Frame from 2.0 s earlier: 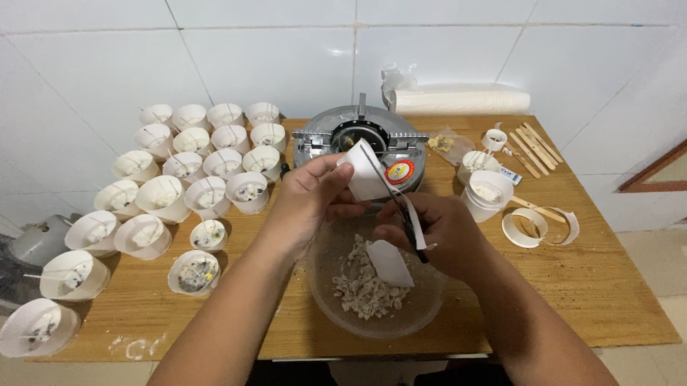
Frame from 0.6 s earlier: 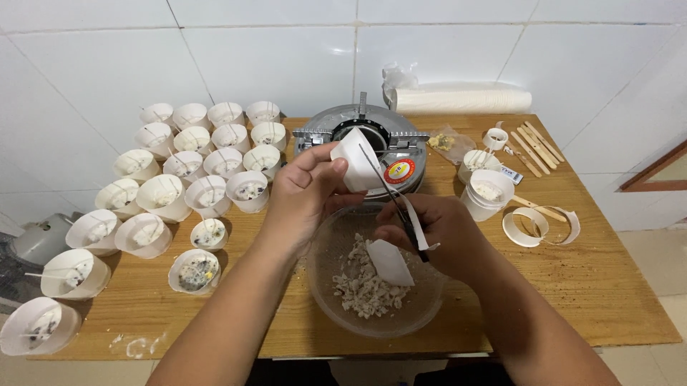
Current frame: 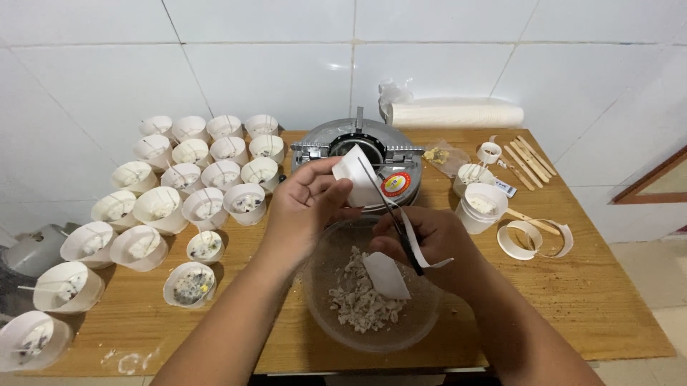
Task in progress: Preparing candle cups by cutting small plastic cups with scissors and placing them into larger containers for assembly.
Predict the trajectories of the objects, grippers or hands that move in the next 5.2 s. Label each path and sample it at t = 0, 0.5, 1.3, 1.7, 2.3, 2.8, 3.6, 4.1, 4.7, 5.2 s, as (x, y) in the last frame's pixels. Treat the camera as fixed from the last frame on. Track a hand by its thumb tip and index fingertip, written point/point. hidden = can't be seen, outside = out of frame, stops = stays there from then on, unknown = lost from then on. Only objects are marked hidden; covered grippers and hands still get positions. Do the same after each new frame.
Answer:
left hand: (349, 184)/(344, 163) (335, 174)/(349, 171) (344, 175)/(352, 173) (346, 177)/(356, 176) (340, 177)/(360, 179) (341, 173)/(352, 166) (352, 182)/(351, 167) (353, 183)/(350, 167) (352, 181)/(350, 164) (350, 177)/(355, 163)

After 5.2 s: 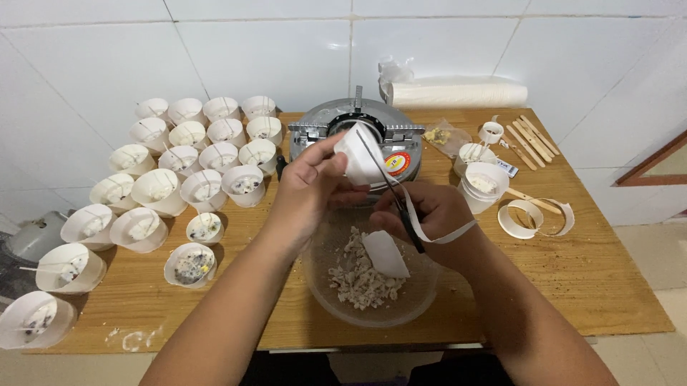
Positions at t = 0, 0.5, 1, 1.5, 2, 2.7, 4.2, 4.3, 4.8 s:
left hand: (347, 154)/(352, 141) (341, 148)/(353, 142) (346, 154)/(354, 144) (348, 154)/(352, 141) (337, 151)/(355, 154) (345, 156)/(349, 142) (322, 139)/(354, 140) (331, 153)/(354, 148) (340, 161)/(354, 149)

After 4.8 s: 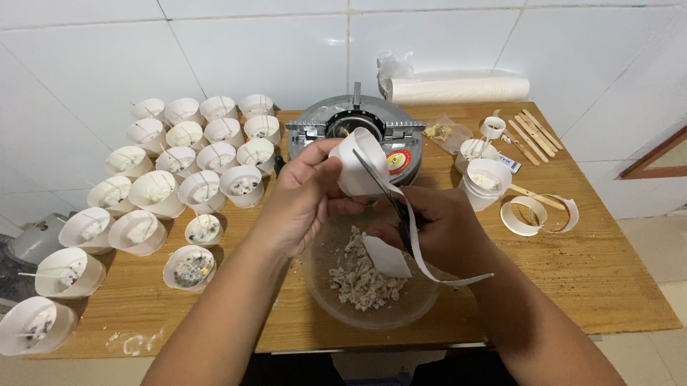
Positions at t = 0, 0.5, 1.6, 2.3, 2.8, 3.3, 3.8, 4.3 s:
small white plastic cup: (360, 162) (366, 163) (319, 146) (303, 139) (301, 136) (314, 143) (324, 154) (351, 164)
black-handled scissors: (394, 202) (407, 206) (454, 149) (440, 157) (391, 214) (389, 211) (390, 217) (393, 209)
left hand: (338, 161)/(353, 148) (306, 153)/(351, 147) (287, 171)/(305, 128) (299, 156)/(269, 141) (250, 133)/(279, 125) (272, 134)/(298, 141) (288, 137)/(307, 143) (330, 147)/(332, 156)
right hand: (372, 223)/(380, 213) (384, 218)/(404, 210) (419, 163)/(422, 161) (407, 171)/(409, 172) (376, 247)/(379, 226) (375, 245)/(377, 228) (375, 249)/(378, 234) (373, 240)/(375, 227)

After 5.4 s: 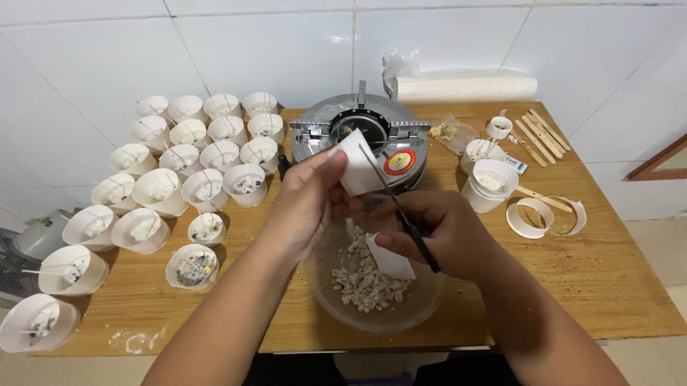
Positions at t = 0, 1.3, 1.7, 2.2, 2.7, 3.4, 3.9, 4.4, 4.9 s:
left hand: (345, 158)/(364, 156) (355, 166)/(349, 138) (355, 167)/(350, 137) (368, 174)/(360, 141) (346, 158)/(356, 136) (351, 161)/(355, 134) (356, 164)/(360, 141) (355, 166)/(355, 140) (338, 151)/(359, 145)
right hand: (380, 238)/(380, 220) (377, 224)/(376, 208) stops

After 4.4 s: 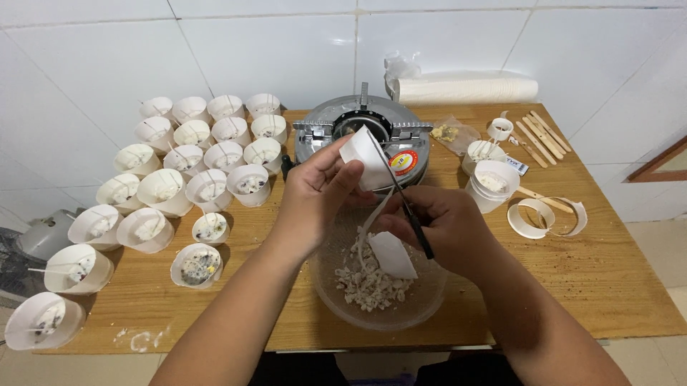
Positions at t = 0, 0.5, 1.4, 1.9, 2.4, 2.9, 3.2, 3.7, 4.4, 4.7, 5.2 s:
left hand: (358, 165)/(358, 140) (341, 151)/(362, 145) (357, 162)/(360, 143) (356, 160)/(362, 146) (356, 159)/(360, 142) (355, 161)/(358, 140) (363, 166)/(364, 143) (359, 161)/(359, 135) (352, 158)/(364, 142) (351, 156)/(361, 138) (363, 164)/(369, 145)

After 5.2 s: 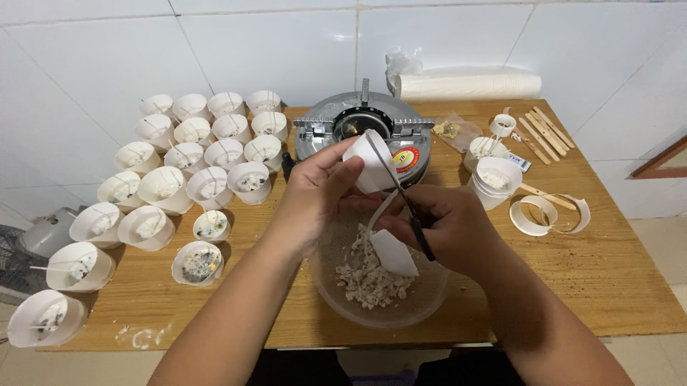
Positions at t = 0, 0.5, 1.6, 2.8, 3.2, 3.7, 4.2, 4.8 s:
small white plastic cup: (370, 162) (366, 158) (359, 153) (364, 158) (363, 157) (361, 154) (368, 160) (340, 142)
black-handled scissors: (404, 199) (403, 201) (403, 202) (403, 198) (402, 196) (400, 192) (404, 196) (452, 158)
left hand: (362, 162)/(369, 142) (358, 158)/(359, 135) (347, 152)/(348, 132) (351, 151)/(355, 138) (350, 150)/(355, 136) (348, 148)/(352, 133) (360, 161)/(361, 142) (313, 146)/(339, 125)
right hand: (378, 221)/(388, 218) (381, 224)/(388, 218) (383, 223)/(389, 220) (388, 217)/(397, 215) (389, 216)/(395, 215) (384, 211)/(394, 211) (389, 213)/(396, 214) (415, 178)/(425, 178)

